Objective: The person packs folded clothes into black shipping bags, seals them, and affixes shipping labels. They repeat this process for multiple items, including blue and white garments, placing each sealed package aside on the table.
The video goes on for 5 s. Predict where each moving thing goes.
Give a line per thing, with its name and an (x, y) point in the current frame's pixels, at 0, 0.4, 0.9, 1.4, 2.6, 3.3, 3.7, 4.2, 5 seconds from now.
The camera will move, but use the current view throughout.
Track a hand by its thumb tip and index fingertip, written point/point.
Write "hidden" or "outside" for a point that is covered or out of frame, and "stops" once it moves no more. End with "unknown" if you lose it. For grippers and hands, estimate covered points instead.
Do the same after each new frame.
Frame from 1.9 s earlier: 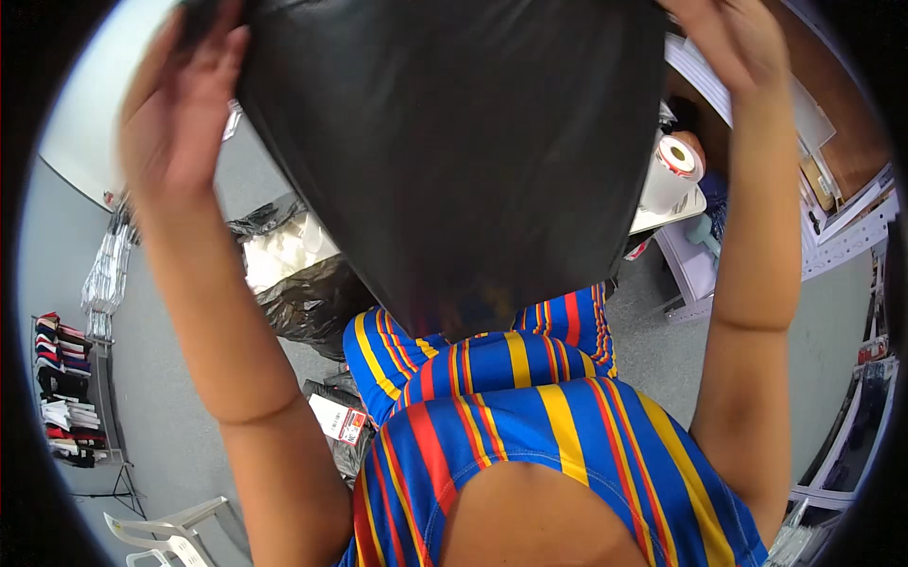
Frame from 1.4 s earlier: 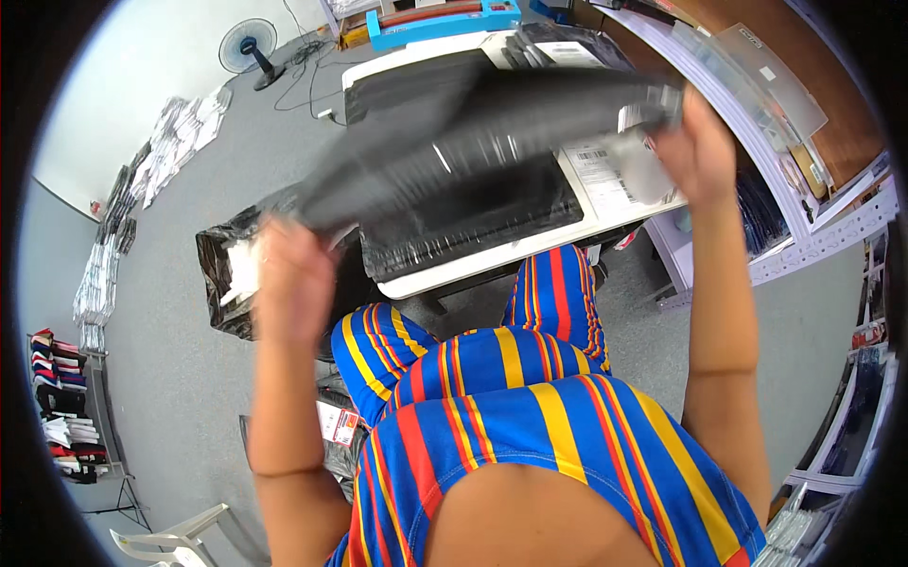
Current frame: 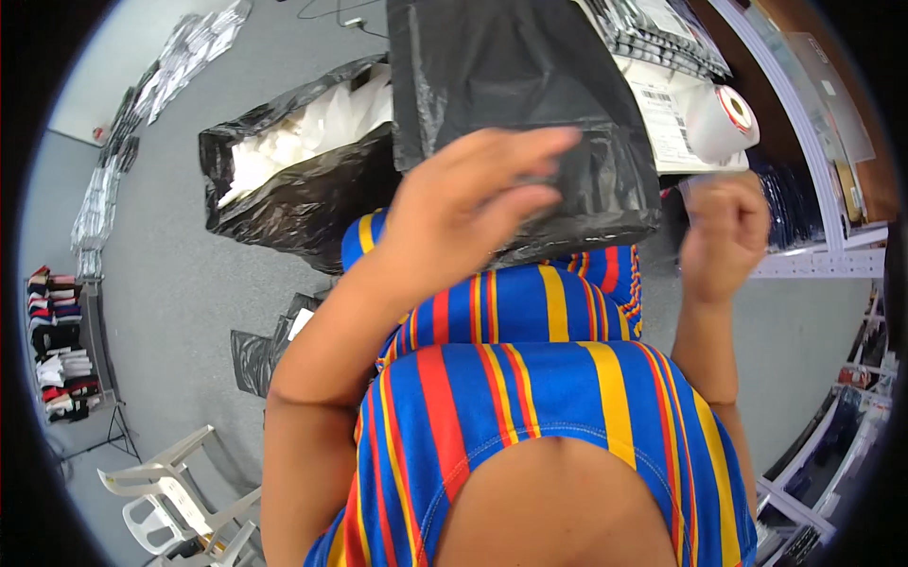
black plastic shipping bag: (525, 120) (515, 121) (532, 137) (527, 118) (520, 96) stops
white barcode shipping label: (658, 125) (658, 125) (658, 125) (658, 125) (645, 128) (624, 75) (548, 118) (405, 197) (343, 284)
white packing slip label: hidden hidden hidden hidden hidden hidden hidden (594, 152) (540, 168)
clear adhesive liner strip: (695, 181) (373, 59) hidden hidden hidden hidden hidden hidden hidden
left hand: (536, 195)/(565, 134) (271, 108)/(265, 93) (398, 225)/(415, 206) (428, 225)/(411, 238) (537, 172)/(547, 156) (545, 98)/(556, 64) (458, 126)/(436, 88) (298, 231)/(310, 234) (391, 273)/(419, 243)
right hand: (707, 191)/(713, 190) (639, 124)/(641, 86) (668, 219)/(668, 191) (648, 195)/(654, 185) (634, 94)/(614, 67) (661, 58)/(642, 38) (599, 130)/(589, 119) (645, 151)/(638, 158) (579, 172)/(602, 118)

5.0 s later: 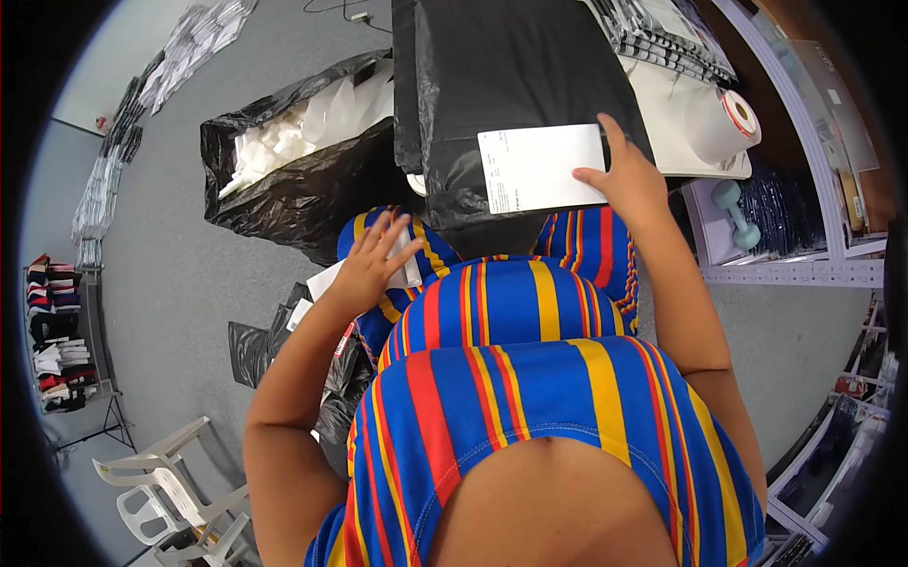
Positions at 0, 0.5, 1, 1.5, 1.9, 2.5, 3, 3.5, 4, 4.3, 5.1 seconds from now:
black plastic shipping bag: (525, 99) (525, 99) (525, 99) (525, 99) (540, 90) (542, 73) (520, 80) (604, 54) stops
white barcode shipping label: (340, 278) (376, 292) (412, 246) (737, 69) (736, 70) outside (516, 41) (526, 53) (531, 44) stops
white label backing paper: hidden (340, 232) (372, 219) (244, 139) hidden hidden hidden hidden hidden hidden hidden
left hand: (389, 268)/(418, 238) (413, 253)/(395, 235) (415, 224)/(418, 209) (249, 165)/(247, 143) (519, 222)/(546, 177) (483, 9)/(476, 4) (467, 54)/(466, 44) (493, 68)/(497, 45) (726, 140)/(737, 116) (716, 130)/(726, 115) (707, 114)/(730, 110)
right hand: (581, 173)/(607, 119) (443, 279)/(408, 215) (444, 220)/(417, 167) (777, 116)/(778, 108) (775, 114)/(776, 103) (758, 25)/(759, 15) (549, 54)/(552, 51) (581, 54)/(596, 41) (720, 152)/(732, 138) (718, 141)/(735, 135) (759, 166)/(759, 162)

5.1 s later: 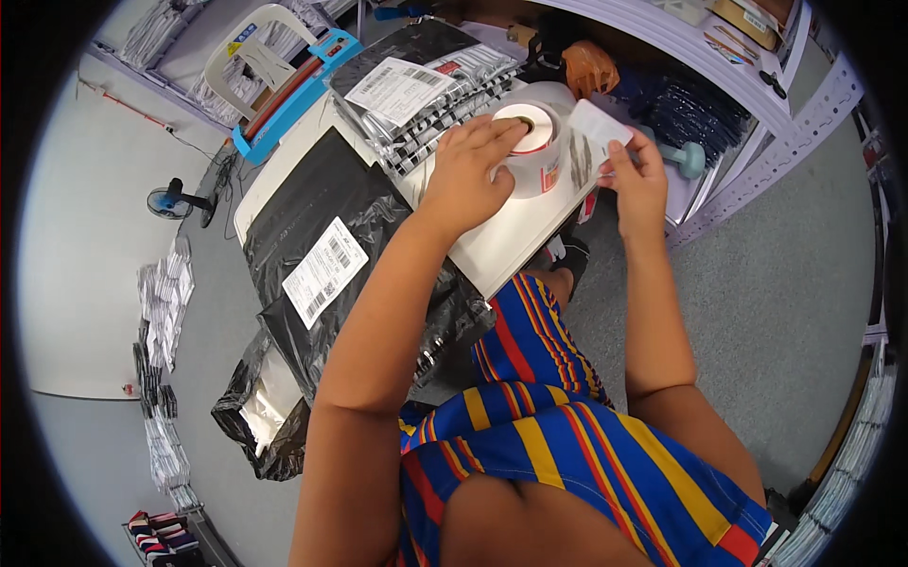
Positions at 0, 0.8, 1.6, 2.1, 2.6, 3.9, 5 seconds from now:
red and white NO sticker: (599, 128) (493, 204) (521, 189) (280, 197) (273, 234) (306, 274) (383, 223)
red and yellow sticker: hidden (544, 173) (568, 160) (434, 171) (361, 204) (340, 215) (340, 215)
left hand: (505, 162)/(522, 131) (486, 206)/(502, 133) (512, 190)/(516, 126) (267, 198)/(298, 163) (265, 238)/(305, 204) (325, 255)/(221, 238) (377, 231)/(362, 208)
right hand: (608, 144)/(612, 131) (525, 178)/(556, 158) (572, 161)/(571, 151) (477, 191)/(461, 171) (393, 199)/(369, 205) (327, 246)/(326, 260) (393, 228)/(402, 198)

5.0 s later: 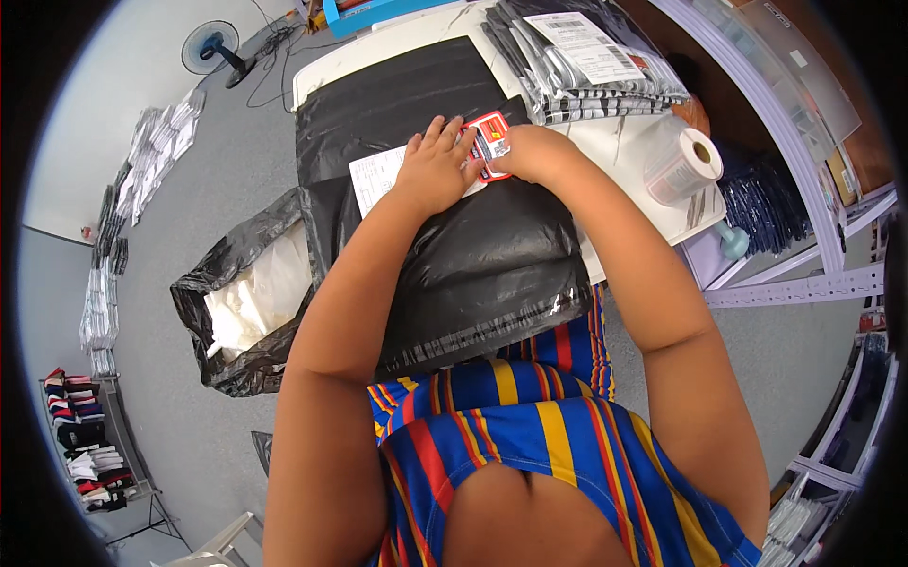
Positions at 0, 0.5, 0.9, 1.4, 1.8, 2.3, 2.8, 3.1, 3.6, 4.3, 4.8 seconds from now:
black plastic shipping bag: (447, 206) (446, 174) (273, 279) (327, 495) stops
black plastic shipping bag: (475, 276) (475, 276) (475, 276) (475, 276) (475, 276) (426, 194) (397, 201) (387, 230) (405, 249) (430, 523) (199, 141)
white barcode shipping label: (383, 180) (383, 180) (216, 317) (324, 506) stops
red and white NO sticker: (491, 159) (472, 152) (255, 197) (337, 473) hidden hidden hidden hidden hidden hidden hidden
red and yellow sticker: (487, 128) (487, 128) (171, 190) (324, 470) hidden hidden hidden hidden hidden hidden hidden
folded white shipping label: (583, 47) (583, 47) (592, 47) (622, 193) (602, 196) stops
folded black shirt in clear wrap: (621, 43) (621, 43) (621, 43) (621, 43) (600, 46) (768, 38) (396, 492) (415, 439) (458, 420) hidden hidden
left hand: (477, 164)/(468, 132) (438, 119)/(424, 101) (142, 266)/(125, 235) (241, 382)/(230, 367) (415, 257)/(409, 221) (384, 328)/(383, 317) (353, 298)/(329, 295) (318, 325)/(328, 296) (377, 383)/(336, 338) (205, 495)/(178, 435) unknown
right hand: (497, 169)/(517, 145) (467, 166)/(486, 125) (627, 94)/(604, 54) (635, 144)/(618, 118) (536, 49)/(550, 34) unknown

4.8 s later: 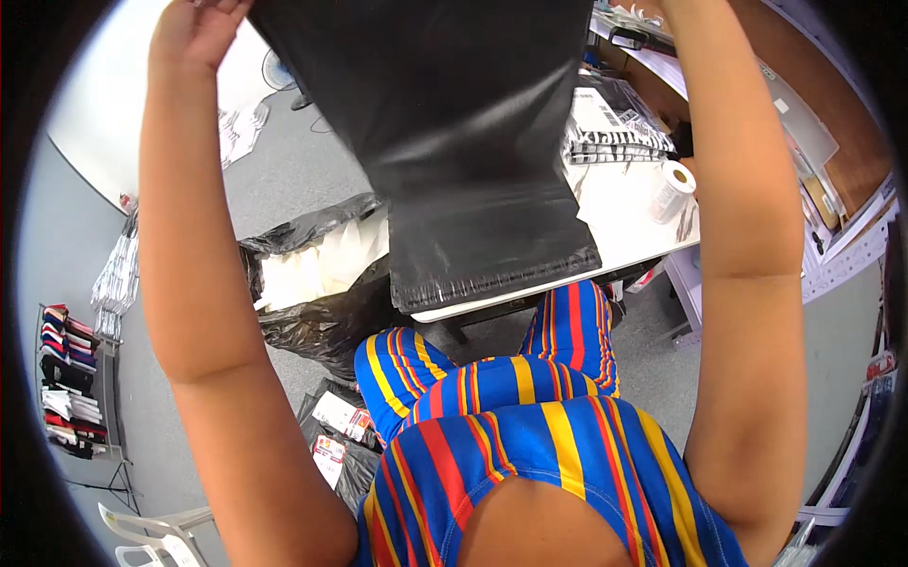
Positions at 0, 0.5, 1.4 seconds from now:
black plastic shipping bag: (440, 78) (466, 129) (512, 233)

